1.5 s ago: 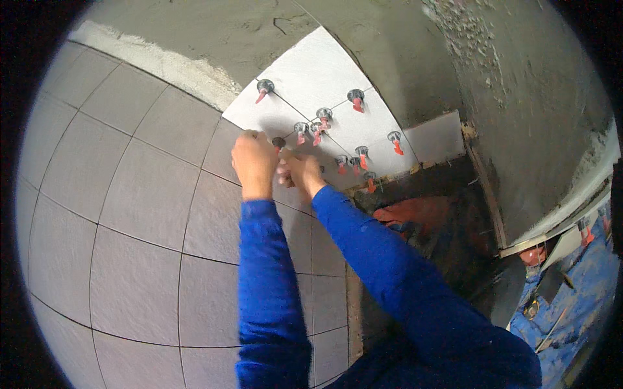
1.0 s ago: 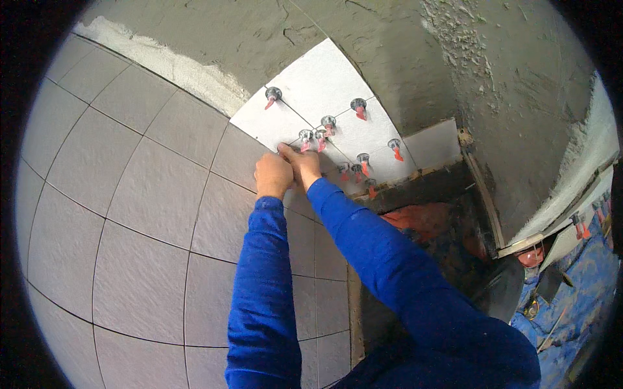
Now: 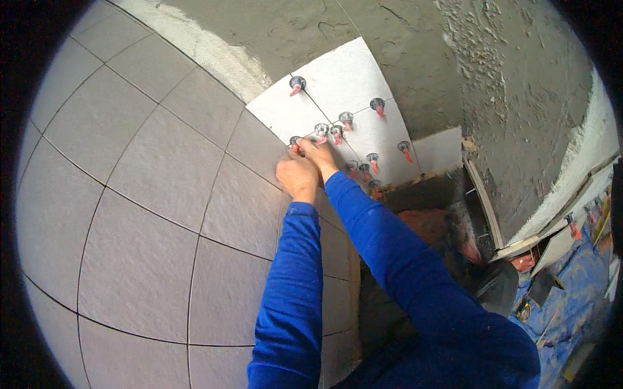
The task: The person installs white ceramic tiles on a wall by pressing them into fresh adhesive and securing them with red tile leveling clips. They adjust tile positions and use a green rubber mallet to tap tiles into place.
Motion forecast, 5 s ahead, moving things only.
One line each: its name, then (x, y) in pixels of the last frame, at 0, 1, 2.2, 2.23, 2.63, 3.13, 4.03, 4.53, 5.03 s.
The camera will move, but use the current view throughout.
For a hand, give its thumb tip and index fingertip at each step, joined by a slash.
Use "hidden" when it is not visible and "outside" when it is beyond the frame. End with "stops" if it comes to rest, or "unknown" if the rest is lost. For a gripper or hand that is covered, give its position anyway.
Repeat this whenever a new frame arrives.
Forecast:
left hand: (292, 150)/(296, 161) (283, 152)/(281, 150) (288, 156)/(282, 160) (289, 155)/(283, 160) (280, 155)/(274, 154) (283, 150)/(275, 144) (320, 127)/(322, 139) (324, 131)/(308, 134) (317, 129)/(329, 133)
right hand: (297, 140)/(294, 148) (288, 154)/(285, 162) (288, 156)/(286, 167) (288, 156)/(286, 167) (285, 156)/(284, 165) (294, 152)/(292, 164) (316, 136)/(311, 146) (310, 144)/(312, 144) (319, 138)/(311, 149)

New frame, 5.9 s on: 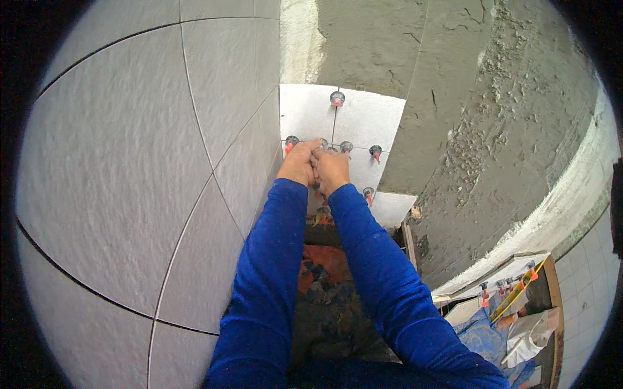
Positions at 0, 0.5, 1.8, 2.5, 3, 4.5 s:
gray tile leveling clip with pale red lever: (322, 145) (321, 145) hidden (320, 146) (320, 152) (432, 210)
left hand: (319, 140)/(324, 146) (324, 140)/(329, 145) (318, 141)/(311, 141) (314, 142)/(319, 147) (313, 150)/(319, 156) (422, 203)/(443, 206)
right hand: (314, 148)/(312, 157) (317, 149)/(314, 160) (314, 152)/(318, 154) (314, 153)/(312, 162) (316, 164)/(310, 174) (435, 223)/(421, 225)

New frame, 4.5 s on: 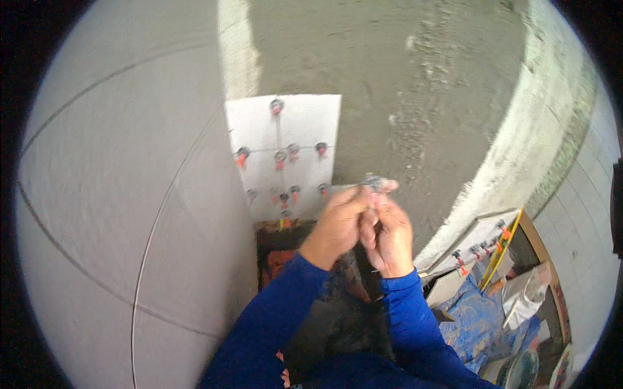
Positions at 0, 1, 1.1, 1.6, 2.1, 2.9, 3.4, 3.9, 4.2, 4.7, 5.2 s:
gray tile leveling clip with pale red lever: (375, 187) (259, 162) (261, 162) (259, 159) (265, 155) (270, 154) stops
left hand: (365, 183)/(388, 183) (262, 163)/(254, 164) (264, 164)/(255, 164) (263, 158)/(259, 164) (262, 149)/(263, 160) (265, 154)/(271, 157) (261, 152)/(273, 153) (261, 152)/(270, 153) (259, 153)/(272, 155) (266, 157)/(277, 157) (277, 159)/(276, 154)
right hand: (383, 200)/(370, 204) (367, 294)/(366, 298) (376, 301)/(375, 304) (381, 304)/(380, 308) (352, 271)/(353, 268) (271, 167)/(274, 162) (267, 161)/(273, 166) (271, 161)/(274, 167) (266, 165)/(268, 169) (268, 166)/(270, 167) (268, 161)/(275, 165)

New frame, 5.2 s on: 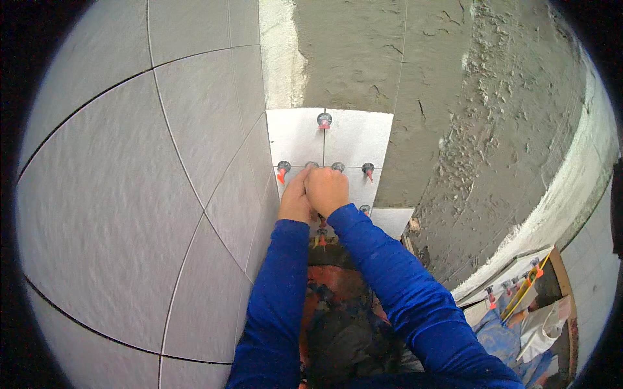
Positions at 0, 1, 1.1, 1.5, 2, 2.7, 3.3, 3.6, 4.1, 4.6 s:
left hand: (320, 176)/(318, 170) (304, 170)/(313, 177) (306, 166)/(317, 178) (304, 168)/(302, 183) (305, 162)/(309, 173) (309, 167)/(303, 177) (307, 167)/(293, 164) (311, 167)/(298, 178) (311, 189)/(311, 194) (308, 187)/(310, 191)
right hand: (310, 176)/(316, 181) (311, 183)/(319, 185) (313, 184)/(316, 184) (318, 184)/(307, 192) (302, 171)/(298, 175) (303, 173)/(296, 177) (305, 169)/(294, 169) (302, 188)/(298, 195) (277, 99)/(278, 91) (275, 109)/(277, 100)

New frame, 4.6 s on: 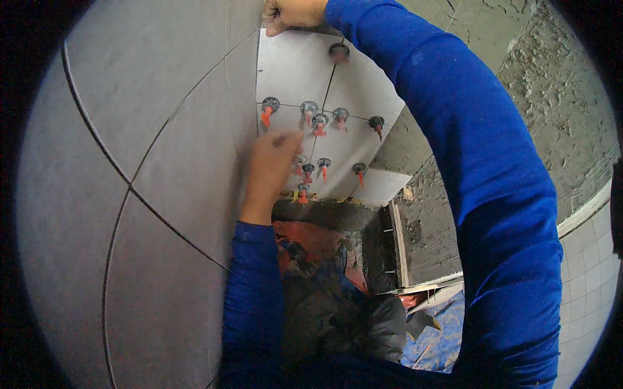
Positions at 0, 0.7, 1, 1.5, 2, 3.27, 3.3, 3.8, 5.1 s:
left hand: (299, 133)/(299, 138) (291, 132)/(293, 139) (292, 132)/(286, 140) (296, 29)/(289, 17) (309, 38)/(295, 30) (311, 43)/(306, 35) (311, 43)/(307, 35) (313, 55)/(321, 33) (329, 74)/(317, 71)
right hand: (271, 32)/(275, 22) (270, 29)/(277, 20) (288, 11)/(292, 6) (411, 58)/(412, 48) (390, 61)/(396, 53) (394, 66)/(398, 58) (395, 65)/(399, 59) (399, 63)/(401, 61) (378, 188)/(391, 186)

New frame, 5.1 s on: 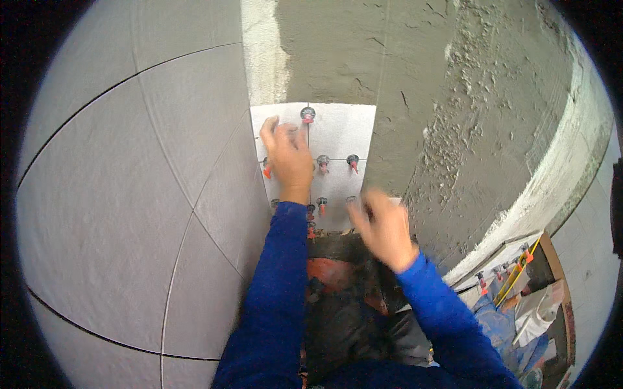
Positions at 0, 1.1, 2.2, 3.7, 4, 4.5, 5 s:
small flat white shim: hidden hidden hidden hidden (341, 282) (350, 291) (236, 98)
left hand: (304, 132)/(295, 131) (291, 277)/(297, 283) (272, 284)/(277, 287) (271, 285)/(276, 287) (303, 284)/(303, 285) (344, 289)/(342, 286) (234, 93)/(230, 87)
right hand: (353, 209)/(364, 206) (355, 333)/(360, 330) (342, 324)/(348, 322) (355, 297)/(359, 295) (346, 291)/(345, 292) (359, 295)/(359, 286) (365, 335)/(364, 332)

